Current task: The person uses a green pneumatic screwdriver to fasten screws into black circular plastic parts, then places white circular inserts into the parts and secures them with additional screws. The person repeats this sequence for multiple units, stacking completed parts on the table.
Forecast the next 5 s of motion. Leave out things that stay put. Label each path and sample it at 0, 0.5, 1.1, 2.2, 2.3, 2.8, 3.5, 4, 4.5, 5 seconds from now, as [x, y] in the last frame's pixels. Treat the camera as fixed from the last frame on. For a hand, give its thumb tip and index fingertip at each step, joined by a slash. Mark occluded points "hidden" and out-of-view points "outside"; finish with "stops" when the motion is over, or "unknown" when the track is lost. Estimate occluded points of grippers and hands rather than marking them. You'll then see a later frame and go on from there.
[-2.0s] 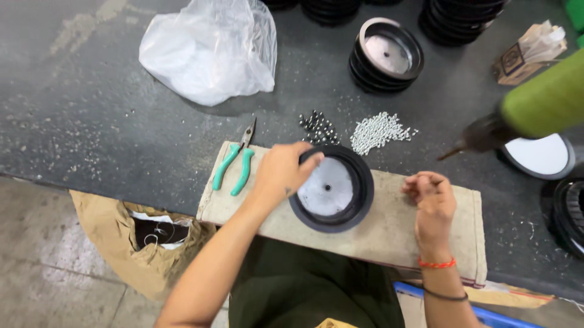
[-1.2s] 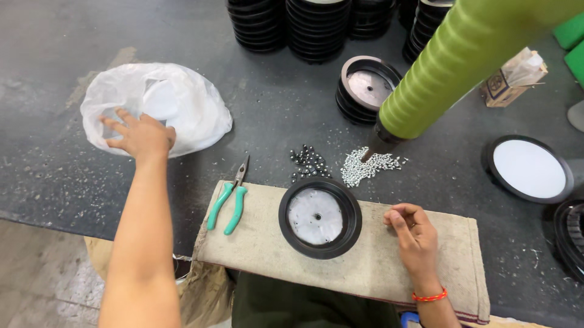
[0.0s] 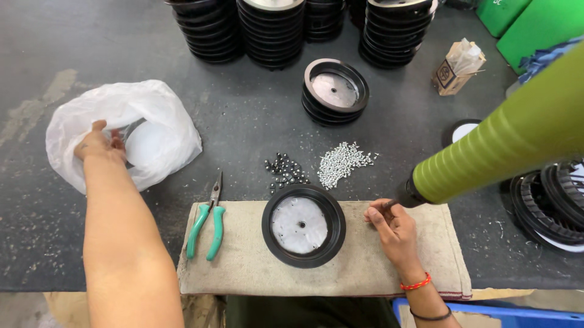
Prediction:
black round housing: [304, 225] [304, 225] [304, 225] [336, 238] [341, 248] [351, 257] [356, 275] [356, 280] [341, 282] [341, 278]
white circular insert: hidden [188, 191] [330, 276] [350, 257] [354, 256] [361, 269] hidden hidden hidden hidden
translucent plastic bag: [125, 132] [138, 145] stops
left hand: [105, 110]/[97, 115] [182, 211]/[174, 200] [322, 302]/[327, 288] [335, 266]/[330, 236] [346, 286]/[332, 238] [354, 300]/[340, 242] [326, 299]/[349, 257] [353, 304]/[342, 266] [337, 306]/[323, 277] [339, 303]/[323, 275]
right hand: [374, 211]/[373, 206] [374, 216]/[371, 213] [354, 282]/[348, 264] [371, 259]/[370, 242] [368, 259]/[373, 240] [362, 268]/[379, 248] [365, 276]/[366, 254] [388, 268]/[376, 240] [377, 164]/[377, 150] [365, 218]/[358, 213]

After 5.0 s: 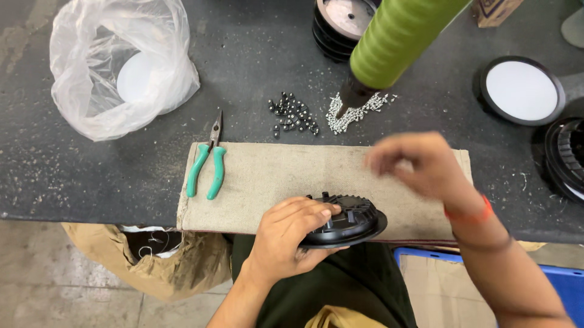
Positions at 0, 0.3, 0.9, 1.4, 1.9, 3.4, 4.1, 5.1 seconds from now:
black round housing: [345, 221] [333, 224] [339, 220] [348, 216] [349, 215] [329, 206] [336, 227] [342, 224]
green pneumatic screwdriver: [401, 36] [401, 36] [401, 36] [536, 133] [527, 163] [431, 21] stops
left hand: [341, 245]/[326, 217] [338, 239]/[332, 213] [348, 236]/[336, 205] [345, 227]/[336, 199] [348, 227]/[339, 197] [314, 216]/[298, 184] [337, 244]/[322, 211] [348, 240]/[331, 206]
right hand: [375, 163]/[369, 158] [357, 243]/[351, 229] [392, 223]/[373, 215] [488, 138]/[502, 114] [482, 168]/[493, 137] [346, 220]/[354, 189] [362, 227]/[352, 200] [370, 131]/[369, 126]

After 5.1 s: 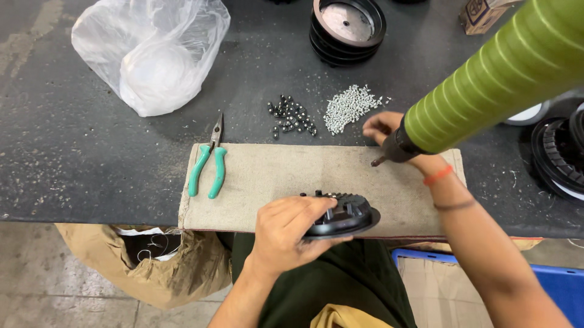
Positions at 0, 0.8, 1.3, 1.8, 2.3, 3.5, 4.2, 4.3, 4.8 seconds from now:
black round housing: [341, 217] [331, 211] [331, 210] [341, 210] [337, 207] [347, 209] [344, 216] [344, 215] [339, 216]
green pneumatic screwdriver: [497, 77] [497, 77] [497, 77] [499, 88] [514, 181] [533, 153] [557, 146] [577, 136] outside
left hand: [347, 236]/[330, 202] [345, 226]/[331, 193] [337, 222]/[333, 190] [341, 227]/[330, 192] [340, 223]/[328, 189] [355, 227]/[340, 192] [353, 233]/[333, 202] [351, 233]/[332, 200] [347, 230]/[330, 201]
right hand: [366, 133]/[365, 128] [360, 220]/[351, 213] [362, 216]/[352, 209] [420, 128]/[441, 96] [447, 184]/[478, 157] [419, 174]/[444, 149] outside outside outside

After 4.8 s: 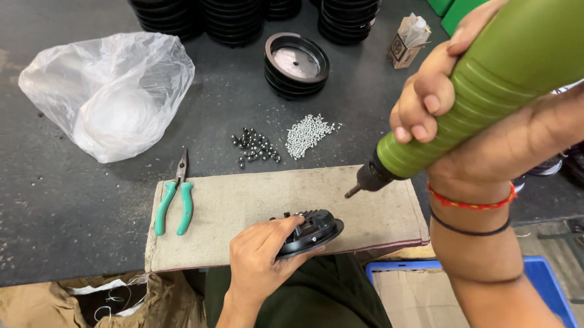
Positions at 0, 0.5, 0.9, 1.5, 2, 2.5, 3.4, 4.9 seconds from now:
black round housing: [308, 233] [318, 231] [318, 228] [319, 226] [319, 225] [320, 228] [323, 227] [317, 242]
green pneumatic screwdriver: [488, 82] [440, 189] [435, 199] [430, 198] [434, 178] [435, 165] [429, 159] [336, 48]
small silver screw: [313, 240] [318, 235] [316, 232] [315, 229] [318, 228] [323, 230] [324, 229] [299, 248]
right hand: outside/[461, 77] [517, 170]/[477, 154] [506, 179]/[478, 196] [493, 185]/[468, 191] [489, 143]/[454, 133] [481, 129]/[439, 104] [411, 172]/[405, 133] [349, 266]/[342, 197]

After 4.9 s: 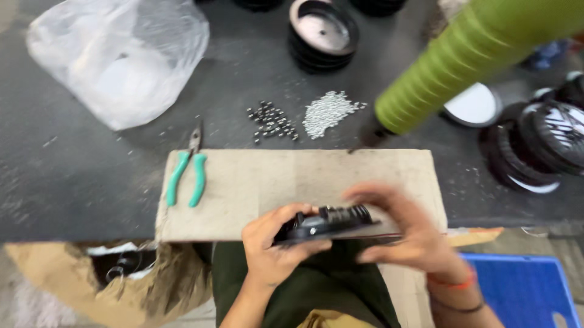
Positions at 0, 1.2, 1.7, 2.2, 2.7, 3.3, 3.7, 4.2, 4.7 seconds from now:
black round housing: [327, 225] [468, 78] stops
black round housing: [323, 27] [323, 27] [288, 51] [250, 75] [301, 192] stops
green pneumatic screwdriver: [461, 59] [461, 59] [461, 59] [461, 59] [461, 59] [412, 98] [421, 134] [416, 135] [410, 135]
left hand: [332, 241]/[311, 206] [291, 131]/[291, 115] [325, 55]/[329, 38] [200, 38]/[216, 36] [290, 158]/[286, 153] [267, 139]/[256, 133] [265, 146]/[259, 141] [262, 141]/[262, 130] [262, 139]/[260, 131]
right hand: [363, 254]/[363, 182] [388, 119]/[418, 95] [360, 132]/[371, 123] [364, 111]/[375, 111] [464, 3]/[434, 3] [334, 119]/[355, 102] [343, 145]/[361, 133] [334, 150]/[352, 138] [327, 149]/[346, 137]

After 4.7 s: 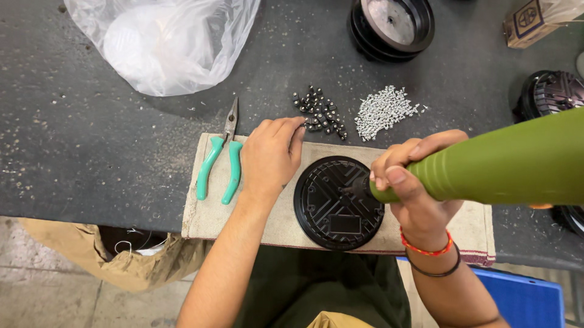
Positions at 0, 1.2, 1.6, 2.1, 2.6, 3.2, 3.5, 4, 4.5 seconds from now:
green pneumatic screwdriver: [497, 167] [524, 157] [505, 148] [496, 151] [494, 165] [495, 161] [498, 162] [493, 163] [505, 135]
left hand: [302, 130]/[301, 119] [343, 190]/[345, 182] [337, 193]/[341, 186] [337, 196]/[341, 188] [337, 200]/[343, 190] [337, 198]/[342, 187] [321, 183]/[323, 167] [320, 183]/[321, 164] [327, 211]/[323, 179]
right hand: [395, 168]/[421, 157] [488, 189]/[471, 151] [421, 164]/[441, 148] [411, 163]/[433, 150] [419, 169]/[440, 154] [412, 167]/[438, 150] [432, 165]/[453, 148] [416, 166]/[438, 150] [457, 147]/[469, 124]

